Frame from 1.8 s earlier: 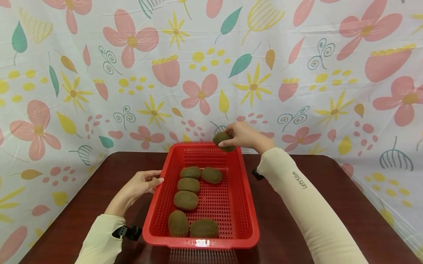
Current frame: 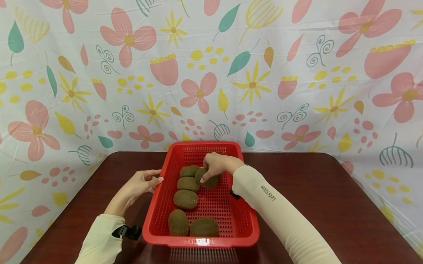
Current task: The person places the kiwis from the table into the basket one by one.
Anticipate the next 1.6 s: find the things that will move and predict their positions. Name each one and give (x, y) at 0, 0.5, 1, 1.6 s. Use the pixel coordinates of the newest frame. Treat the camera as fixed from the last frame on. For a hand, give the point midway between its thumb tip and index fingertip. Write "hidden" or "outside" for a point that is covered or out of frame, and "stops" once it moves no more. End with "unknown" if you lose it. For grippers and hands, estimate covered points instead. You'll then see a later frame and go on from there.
brown kiwi: (206, 177) (210, 185) (212, 192) (212, 192)
right hand: (213, 177) (216, 181) (217, 187) (219, 184)

